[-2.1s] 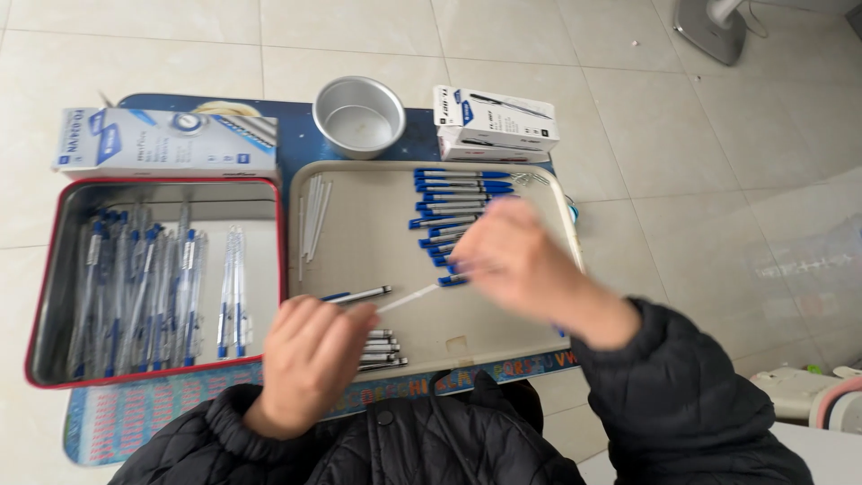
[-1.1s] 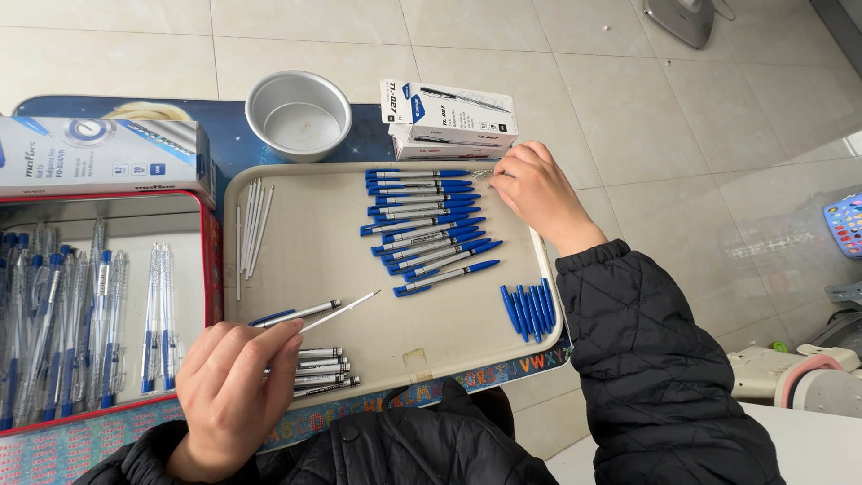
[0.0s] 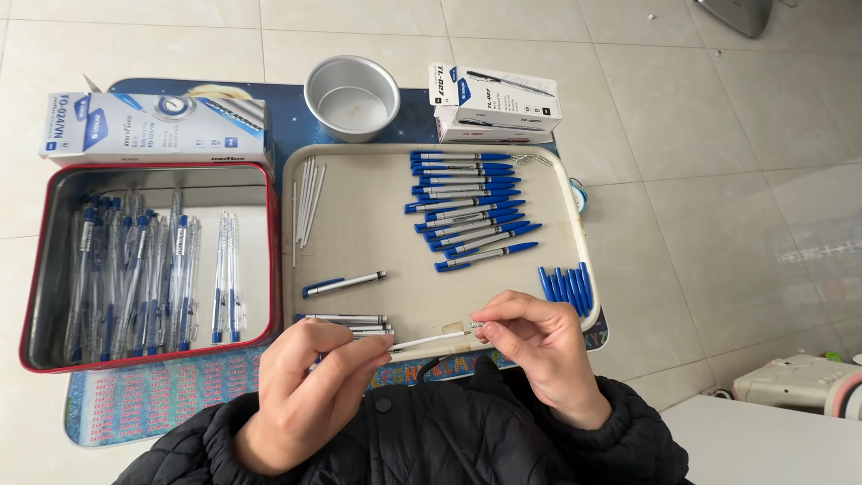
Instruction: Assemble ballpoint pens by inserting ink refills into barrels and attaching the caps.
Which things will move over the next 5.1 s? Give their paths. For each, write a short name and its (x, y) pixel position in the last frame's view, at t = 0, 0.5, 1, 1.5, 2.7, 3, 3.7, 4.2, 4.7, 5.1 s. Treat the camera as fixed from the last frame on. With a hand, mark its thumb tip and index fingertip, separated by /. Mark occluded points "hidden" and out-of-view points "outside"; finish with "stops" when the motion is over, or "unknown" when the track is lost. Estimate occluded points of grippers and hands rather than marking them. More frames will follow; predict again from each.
white ink refill: (420, 341) (424, 340) (416, 338) (413, 337) (404, 326) (408, 326) (522, 353) (443, 318) (437, 321) hidden
small metal spring: (475, 327) (463, 333) (444, 334) (443, 334) (432, 322) (436, 324) hidden hidden hidden hidden
blue pen tip cap: hidden hidden hidden (554, 291) (479, 311) (475, 322) (502, 347) (489, 321) (477, 324) (458, 343)
white pen barrel with blue clip: (343, 283) (343, 283) (343, 283) (343, 283) (343, 283) (343, 283) (343, 283) (367, 281) (382, 319) (400, 348)
left hand: (378, 346)/(384, 339) (384, 345)/(388, 335) (393, 339)/(392, 335) (392, 337)/(388, 335) (385, 327)/(380, 326) (385, 329)/(385, 324) (378, 296)/(372, 265) (366, 286)/(358, 287) (356, 322)/(378, 313) (409, 356)/(406, 347)
right hand: (483, 328)/(475, 321) (475, 336)/(466, 327) (527, 297)/(533, 297) (533, 292)/(545, 292) (477, 313)/(470, 309) (470, 322)/(467, 317) (499, 353)/(491, 344) (481, 328)/(473, 314) (469, 333)/(466, 315) (449, 349)/(445, 335)

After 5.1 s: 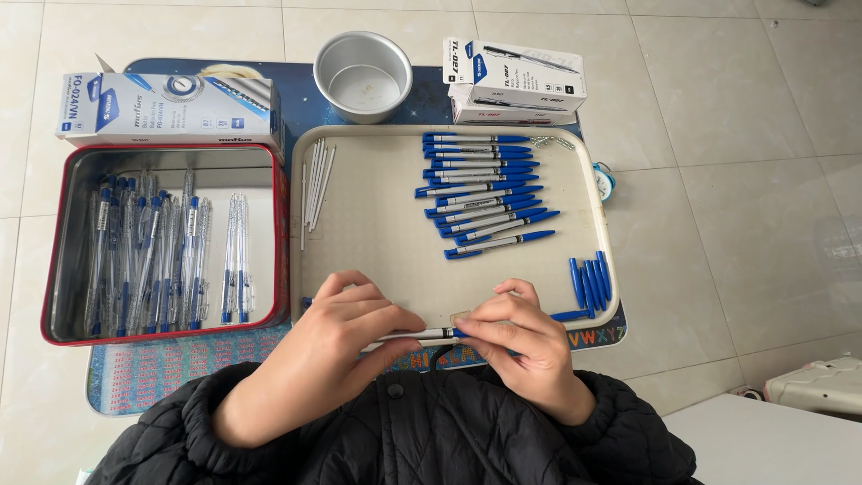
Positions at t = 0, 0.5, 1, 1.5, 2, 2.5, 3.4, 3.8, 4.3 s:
blue pen tip cap: (471, 331) (484, 327) (466, 332) (459, 325) (459, 325) (453, 322) (453, 330) (450, 337) (444, 348)
white pen barrel with blue clip: (411, 334) (419, 329) (399, 322) (396, 325) (396, 326) (392, 326) (395, 334) (408, 337) (386, 359)
left hand: (419, 343)/(417, 333) (425, 331)/(422, 329) (421, 324)/(430, 315) (407, 330)/(430, 312) (414, 334)/(433, 315) (425, 333)/(427, 311) (430, 337)/(440, 301) (421, 340)/(452, 316) (263, 424)/(414, 334)
right hand: (462, 337)/(458, 323) (481, 328)/(475, 326) (451, 344)/(457, 331) (446, 332)/(451, 321) (451, 330)/(446, 327) (449, 325)/(446, 318) (442, 334)/(438, 325) (452, 325)/(453, 347) (455, 347)/(440, 351)

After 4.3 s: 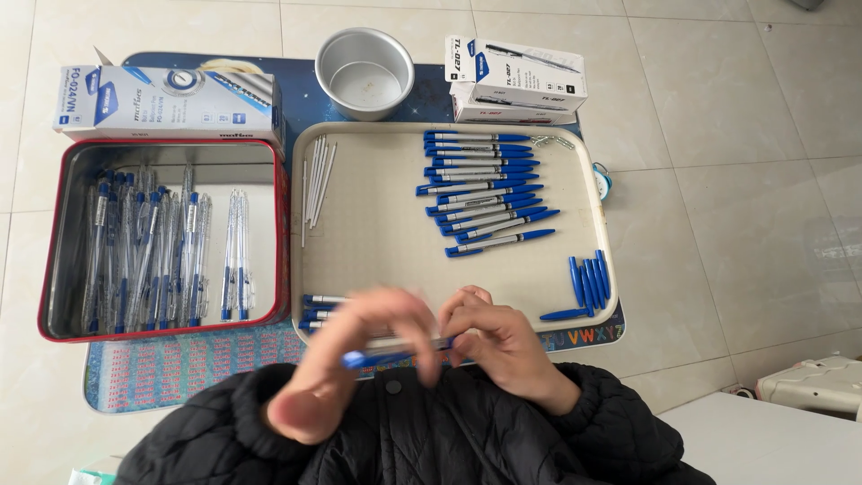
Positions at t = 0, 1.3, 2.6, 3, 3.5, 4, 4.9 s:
blue pen tip cap: (448, 342) (349, 340) (527, 172) hidden hidden hidden hidden
white pen barrel with blue clip: (391, 353) (243, 352) (487, 162) (478, 154) hidden hidden hidden
white ink refill: hidden hidden hidden hidden (336, 186) (349, 210) (424, 275)
left hand: (273, 415)/(420, 328) (173, 349)/(276, 337) (258, 341)/(297, 257) (286, 365)/(312, 278) (264, 348)/(312, 279) (260, 343)/(316, 281) (399, 282)/(396, 284)
right hand: (458, 342)/(442, 346) (456, 320)/(447, 316) (538, 181)/(528, 175) (519, 174)/(502, 152) (356, 158)/(354, 179) (369, 169)/(378, 197) (523, 197)/(518, 189)

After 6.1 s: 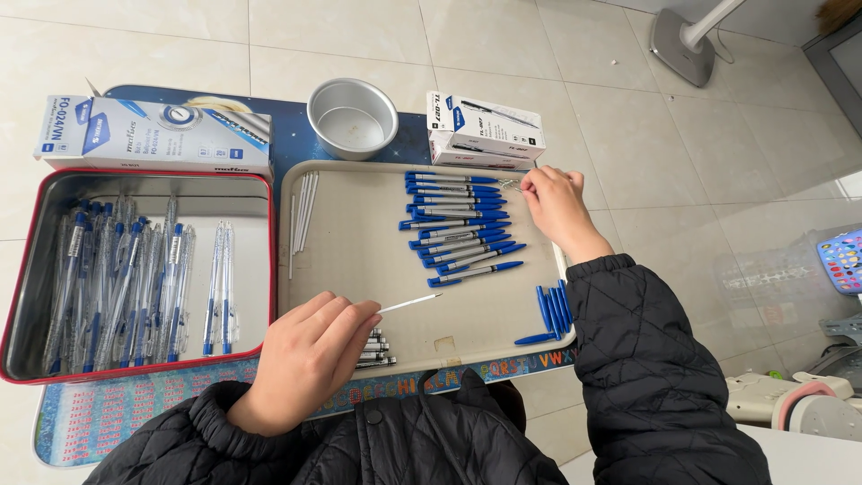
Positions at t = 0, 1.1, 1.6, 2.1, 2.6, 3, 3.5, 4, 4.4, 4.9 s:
white ink refill: (399, 306) (443, 346) (447, 344) (441, 351) (433, 340) (432, 339) (434, 342) (415, 319) (403, 305) (411, 303)
small metal spring: (521, 185) (499, 321) (489, 330) (469, 348) (457, 337) (455, 335) (454, 342) hidden hidden hidden
blue pen tip cap: (536, 338) hidden hidden hidden (521, 331) (515, 329) (496, 342) (449, 319) (439, 312) (452, 309)
white pen barrel with blue clip: (336, 327) (336, 327) (336, 327) hidden hidden hidden hidden hidden (342, 322) (340, 298)
left hand: (372, 316)/(371, 313) (409, 357)/(414, 353) (410, 357)/(413, 352) (420, 355)/(422, 347) (412, 343)/(417, 339) (412, 344)/(414, 339) (412, 346)/(414, 337) (413, 342)/(414, 280) (346, 326)/(344, 323) (326, 308)/(346, 297)
right hand: (531, 190)/(526, 195) (500, 323)/(494, 322) (486, 338)/(481, 332) (481, 346)/(470, 325) (523, 338)/(520, 330) (506, 338)/(513, 330) (489, 353)/(495, 341) (448, 326)/(432, 322) (435, 318)/(424, 303) (444, 314)/(434, 300)

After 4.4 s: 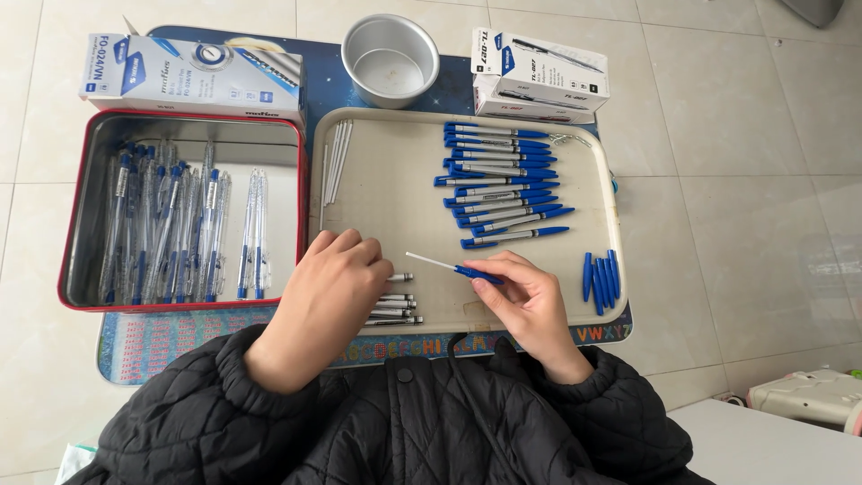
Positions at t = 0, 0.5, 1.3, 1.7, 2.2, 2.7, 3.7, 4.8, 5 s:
blue pen tip cap: (480, 275) (492, 272) (482, 294) (481, 295) (481, 295) (482, 295) hidden (410, 296) (411, 298)
white pen barrel with blue clip: (380, 278) (381, 252) (427, 286) (426, 293) (425, 296) (425, 294) (440, 340) (315, 282) (319, 284)
left hand: (384, 281)/(381, 278) (361, 262)/(382, 251) (429, 282)/(431, 291) (437, 295)/(432, 289) (438, 303)/(412, 295) (438, 302)/(415, 294) (397, 298)/(453, 343) (219, 280)/(334, 229) (227, 286)/(335, 232)
right hand: (475, 280)/(464, 264) (484, 277)/(475, 262) (472, 301)/(460, 281) (469, 303)/(458, 288) (469, 300)/(462, 288) (469, 300)/(461, 288) (465, 314)/(466, 305) (470, 321)/(462, 289) (472, 318)/(464, 288)

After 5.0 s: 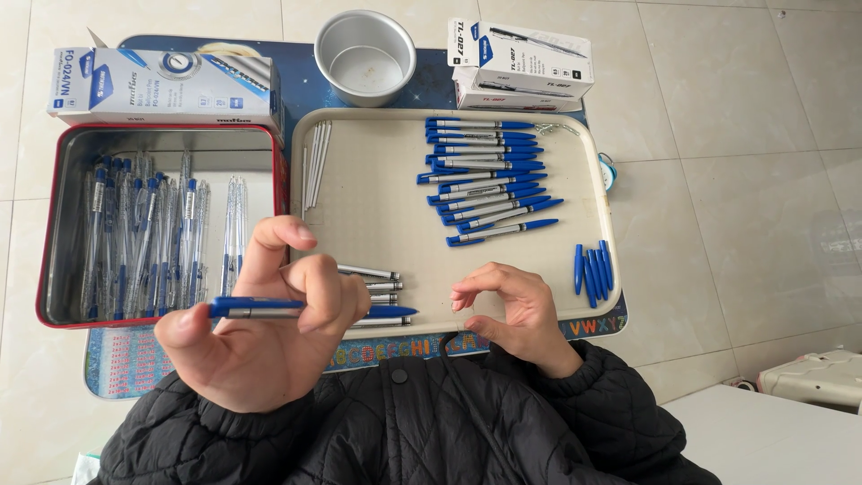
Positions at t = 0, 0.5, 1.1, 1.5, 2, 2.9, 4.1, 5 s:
blue pen tip cap: (388, 311) (385, 310) (491, 236) (528, 210) hidden hidden hidden hidden
white pen barrel with blue clip: (280, 309) (275, 311) (365, 379) (479, 204) (470, 182) hidden hidden hidden
white ink refill: hidden hidden hidden hidden hidden (350, 209) (386, 273) (472, 360)
small metal spring: hidden hidden hidden hidden hidden hidden (551, 138) (563, 298)
left hand: (195, 312)/(308, 247) (157, 315)/(305, 226) (345, 413)/(397, 427) (244, 346)/(300, 284) (295, 312)/(318, 291) (298, 304)/(316, 298) (351, 292)/(346, 296) (432, 378)/(435, 370)
right hand: (464, 322)/(455, 291) (465, 319)/(454, 290) (431, 353)/(421, 332) (522, 221)/(512, 201) (498, 210)/(497, 185) (364, 172)/(381, 198) (559, 146)/(553, 139) (554, 310)/(551, 313)

